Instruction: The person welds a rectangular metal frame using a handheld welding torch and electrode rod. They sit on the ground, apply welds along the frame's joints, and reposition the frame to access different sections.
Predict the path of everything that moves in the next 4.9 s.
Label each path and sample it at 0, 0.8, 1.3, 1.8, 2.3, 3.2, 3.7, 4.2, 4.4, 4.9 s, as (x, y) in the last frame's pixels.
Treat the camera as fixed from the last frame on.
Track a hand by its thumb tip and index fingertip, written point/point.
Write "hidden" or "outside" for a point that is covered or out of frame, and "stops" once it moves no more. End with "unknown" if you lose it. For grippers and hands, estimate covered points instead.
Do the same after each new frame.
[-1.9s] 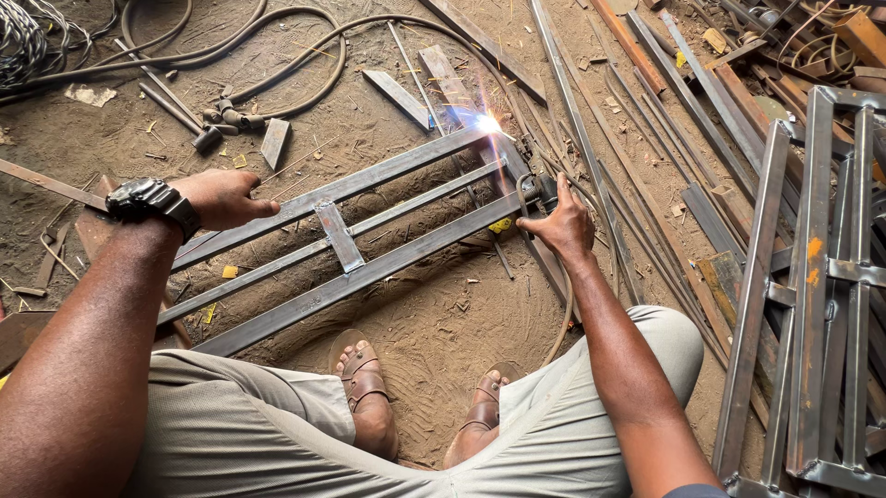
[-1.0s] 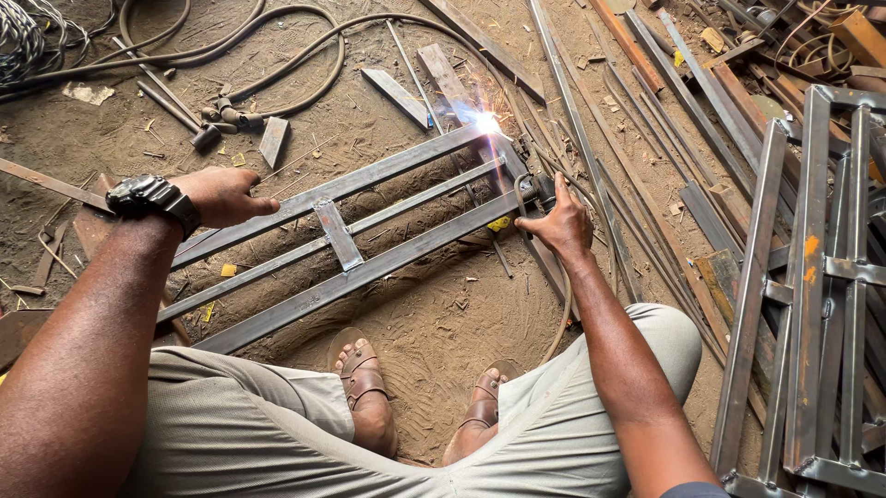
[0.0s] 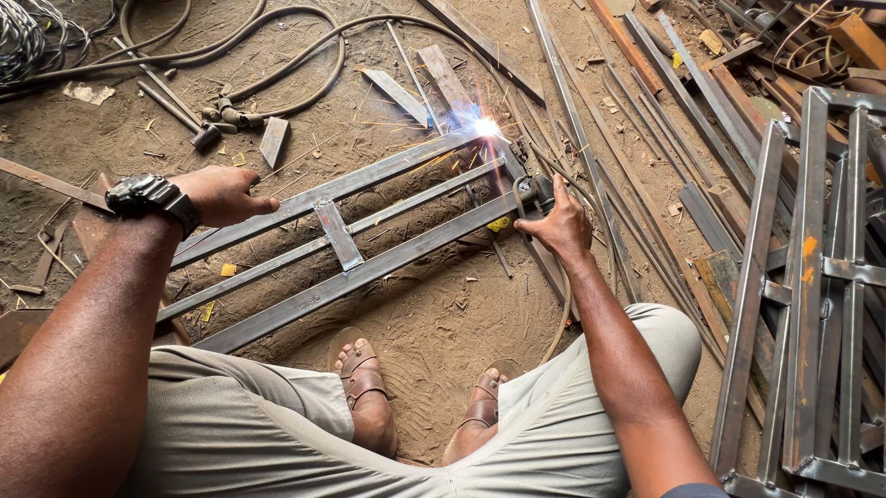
welding electrode holder with rod: (530, 195) (530, 196) (528, 197) (531, 193) (531, 195) (709, 208) (614, 288) (612, 311) (613, 329) (613, 329)
left hand: (277, 205)/(248, 188) (277, 205)/(249, 186) (277, 204)/(249, 185) (275, 203)/(247, 187) (274, 205)/(245, 189) (226, 156)/(225, 141) unknown
right hand: (511, 224)/(561, 168) (512, 225)/(561, 169) (511, 225)/(558, 168) (510, 218)/(563, 162) (512, 224)/(563, 170) (696, 229)/(731, 219) (595, 320)/(622, 304) (572, 334)/(603, 312) (621, 318)/(632, 287) (488, 262)/(469, 223)

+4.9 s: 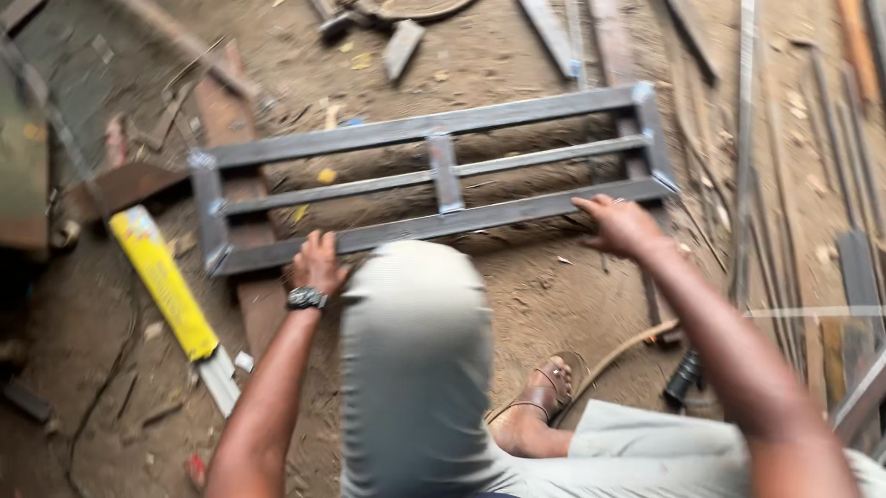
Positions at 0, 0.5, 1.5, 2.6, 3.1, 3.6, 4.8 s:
rectangular steel frame: (444, 173) (449, 171) (442, 142) (428, 187) (433, 191) (442, 178) (439, 173)
welding electrode holder with rod: (684, 376) (684, 376) (684, 376) (684, 376) (684, 376) (684, 376) (727, 344)
thin metal filler rod: hidden (358, 238) (319, 178) hidden hidden hidden (299, 187)
left hand: (343, 263)/(332, 227) (349, 238)/(349, 227) (317, 211)/(310, 191) (306, 188)/(290, 172) (313, 191)/(299, 162) (334, 176)/(318, 157) (300, 218)/(297, 226)
right hand: (583, 248)/(576, 201) (554, 229)/(544, 182) (584, 162)/(578, 151) (536, 231)/(528, 206) (541, 235)/(532, 214) (557, 233)/(548, 194) (700, 340)/(770, 359)

